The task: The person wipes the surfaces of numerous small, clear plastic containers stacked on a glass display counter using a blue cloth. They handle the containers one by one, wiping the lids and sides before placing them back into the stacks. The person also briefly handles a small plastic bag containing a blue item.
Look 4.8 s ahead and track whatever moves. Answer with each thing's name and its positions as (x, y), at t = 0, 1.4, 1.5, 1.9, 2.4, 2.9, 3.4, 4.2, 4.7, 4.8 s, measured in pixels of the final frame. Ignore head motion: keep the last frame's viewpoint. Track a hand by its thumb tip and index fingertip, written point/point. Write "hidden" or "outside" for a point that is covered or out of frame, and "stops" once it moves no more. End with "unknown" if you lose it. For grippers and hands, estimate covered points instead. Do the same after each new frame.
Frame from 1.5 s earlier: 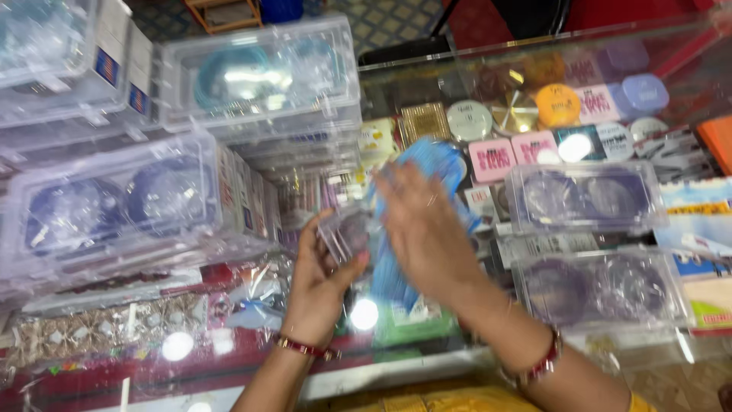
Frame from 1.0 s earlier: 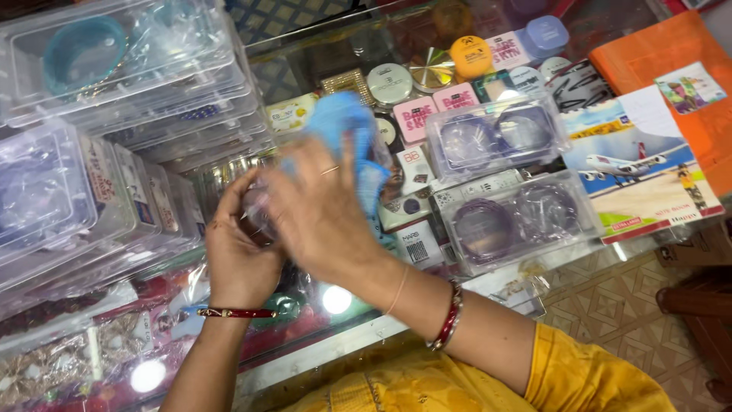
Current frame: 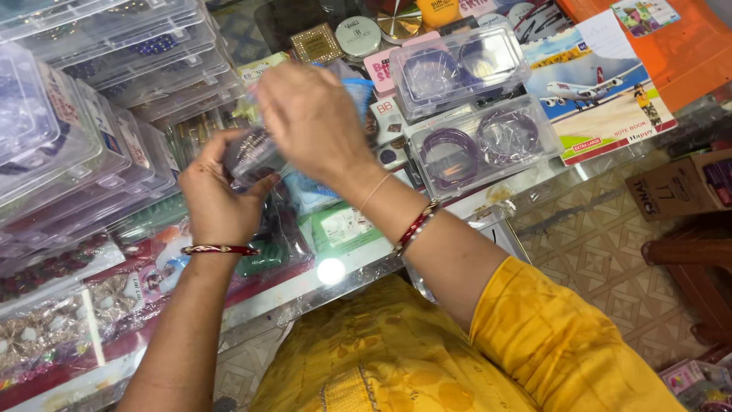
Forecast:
blue cloth: (337, 103) (282, 168) (303, 151) (300, 165) (318, 151) (300, 152) (319, 124) (314, 136) (316, 132) (290, 159)
clear plastic box of dark bangles: (292, 124) (293, 133) (297, 139) (295, 127) (289, 128) (291, 117) (284, 134) (285, 124) stops
left hand: (271, 174)/(256, 142) (274, 193)/(219, 132) (276, 192)/(220, 133) (278, 175)/(220, 130) (278, 182)/(213, 134) (268, 179)/(213, 128) (278, 187)/(206, 138) (278, 179)/(208, 130) (278, 180)/(208, 130) (270, 177)/(205, 125)
right hand: (252, 89)/(260, 81) (236, 159)/(247, 118) (266, 143)/(266, 102) (262, 170)/(250, 129) (278, 155)/(270, 109) (256, 151)/(249, 106) (277, 139)/(269, 93) (274, 144)/(267, 97) (268, 145)/(267, 99) (250, 166)/(244, 121)

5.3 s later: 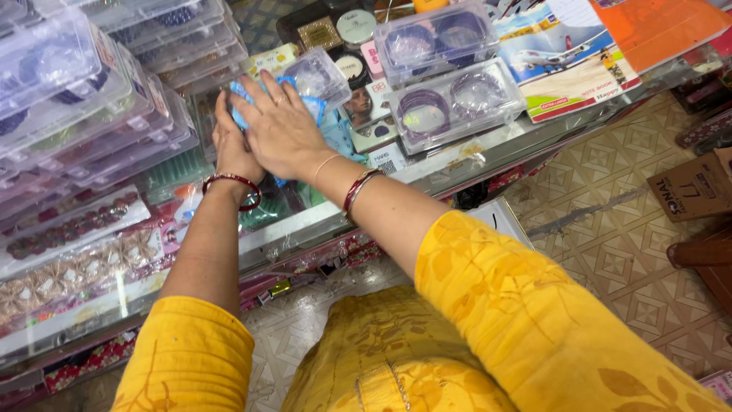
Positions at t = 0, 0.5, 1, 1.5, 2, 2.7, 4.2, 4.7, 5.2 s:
blue cloth: (272, 112) (279, 120) (298, 97) (305, 88) (314, 79) (304, 67) (270, 92) (289, 83) (306, 66)
clear plastic box of dark bangles: (292, 97) (287, 90) (274, 93) (282, 99) (290, 98) (286, 96) (273, 94) (270, 97) (281, 93)
left hand: (268, 141)/(219, 91) (266, 140)/(212, 90) (272, 141)/(213, 91) (274, 147)/(207, 94) (281, 145)/(216, 94) (285, 141)/(219, 86) (270, 146)/(230, 109) (260, 143)/(191, 77) (268, 148)/(201, 81)
right hand: (255, 127)/(244, 88) (261, 122)/(250, 84) (272, 110)/(264, 71) (273, 92)/(277, 48) (274, 86)/(281, 44) (293, 80)/(302, 28) (251, 115)/(231, 81) (252, 103)/(256, 62) (297, 76)/(310, 34)

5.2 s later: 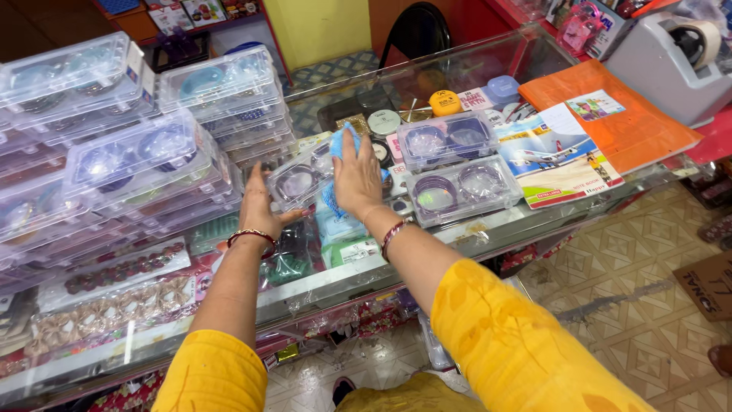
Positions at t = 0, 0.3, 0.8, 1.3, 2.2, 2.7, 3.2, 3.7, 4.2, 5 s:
blue cloth: (343, 154) (352, 164) (253, 137) (181, 146) (379, 103) (456, 160) (463, 158) (333, 197) (224, 264) (250, 272)
clear plastic box of dark bangles: (317, 172) (316, 174) (190, 121) (135, 143) (129, 150) stops
clear plastic box of blue bangles: (446, 140) (446, 140) (446, 140) (446, 140) (446, 140) (454, 138) (413, 155) (292, 226) (277, 237) (286, 225)
left hand: (304, 217)/(258, 162) (304, 217)/(276, 161) (167, 197)/(136, 122) (98, 198)/(75, 127) (347, 136)/(358, 81) (429, 173)/(435, 119) (389, 194)/(390, 146) (291, 268)/(273, 222) (242, 286)/(199, 236) (254, 276)/(197, 229)
right hand: (335, 161)/(348, 131) (355, 167)/(360, 137) (257, 122)/(260, 81) (185, 128)/(182, 93) (382, 101)/(398, 62) (460, 163)/(464, 132) (469, 161)/(468, 132) (338, 195)/(332, 161) (213, 288)/(200, 258) (232, 268)/(227, 234)

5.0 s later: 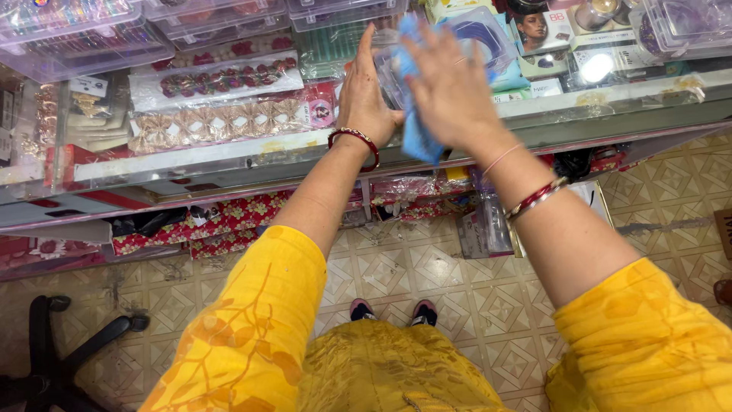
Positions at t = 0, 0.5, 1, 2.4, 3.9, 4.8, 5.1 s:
blue cloth: (426, 92) (452, 71) (455, 66) (460, 52) (467, 39) (488, 45) (550, 26)
clear plastic box of blue bangles: (446, 57) (423, 64) (420, 61) (426, 56) (406, 58) (442, 64) (451, 64)
left hand: (405, 106)/(367, 24) (414, 114)/(361, 18) (414, 112)/(364, 18) (413, 110)/(365, 27) (406, 73)/(350, 21) (421, 81)/(409, 62) (432, 102)/(426, 59)
right hand: (410, 81)/(409, 37) (426, 66)/(434, 19) (422, 64)/(427, 18) (431, 43)/(439, 1) (469, 1)/outside (453, 76)/(449, 27) (523, 51)/(511, 12)

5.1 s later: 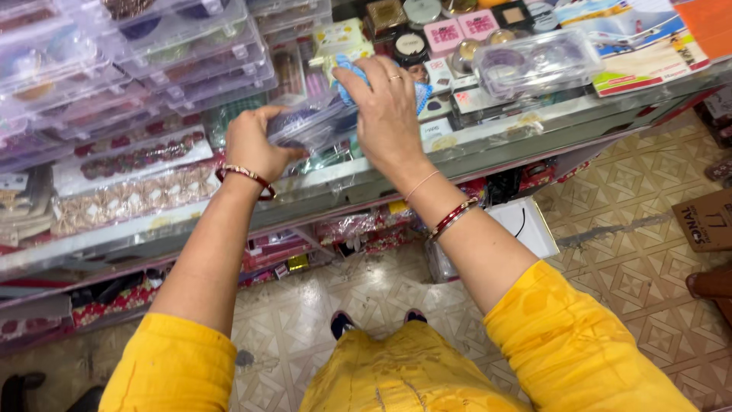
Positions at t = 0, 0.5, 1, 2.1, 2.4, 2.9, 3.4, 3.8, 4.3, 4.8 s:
blue cloth: (372, 82) (357, 97) (365, 96) (326, 131) (349, 121) (359, 114) (356, 128) (380, 134) (406, 144) (278, 83)
clear plastic box of blue bangles: (326, 117) (323, 123) (333, 124) (350, 115) (342, 122) (345, 123) (348, 118) (345, 117) (335, 117) (172, 48)
left hand: (306, 155)/(291, 119) (308, 155)/(293, 119) (331, 154)/(321, 112) (319, 160)/(275, 100) (330, 165)/(275, 102) (338, 163)/(286, 102) (332, 159)/(287, 103) (340, 159)/(286, 105) (311, 162)/(263, 79) (105, 100)/outside
right hand: (357, 106)/(331, 77) (347, 120)/(315, 86) (376, 124)/(348, 97) (292, 130)/(299, 102) (325, 121)/(321, 92) (335, 88)/(349, 78) (332, 130)/(337, 97) (375, 117)/(393, 81) (373, 115)/(376, 92) (233, 50)/outside

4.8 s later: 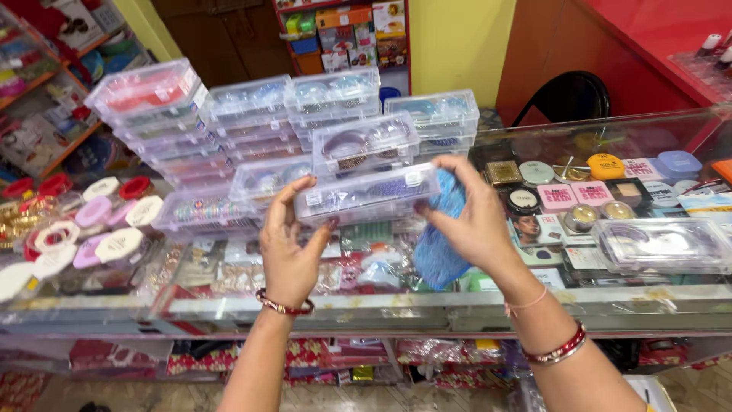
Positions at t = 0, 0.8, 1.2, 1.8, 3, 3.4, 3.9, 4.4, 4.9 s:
blue cloth: (444, 235) (435, 184) (487, 195) (711, 257) (408, 262) (421, 263) (418, 260) (359, 275) (270, 267)
clear plastic box of blue bangles: (368, 195) (378, 128) stops
clear plastic box of purple bangles: (663, 244) (663, 244) (663, 244) (700, 256) (442, 264) (405, 270) (395, 264) (342, 269) (268, 267)
left hand: (333, 223)/(306, 180) (335, 159)/(346, 135) (390, 164)/(401, 145) (653, 296)/(663, 229) (387, 279)/(393, 226) (386, 310)/(362, 237) (379, 304)/(346, 243) (324, 264)/(302, 242) (241, 249)/(246, 237)
right hand: (420, 210)/(431, 170) (419, 147)/(430, 107) (484, 165)/(511, 117) (705, 227)/outside (395, 277)/(401, 245) (400, 254)/(417, 230) (404, 252)/(423, 226) (356, 266)/(373, 236) (264, 253)/(282, 231)

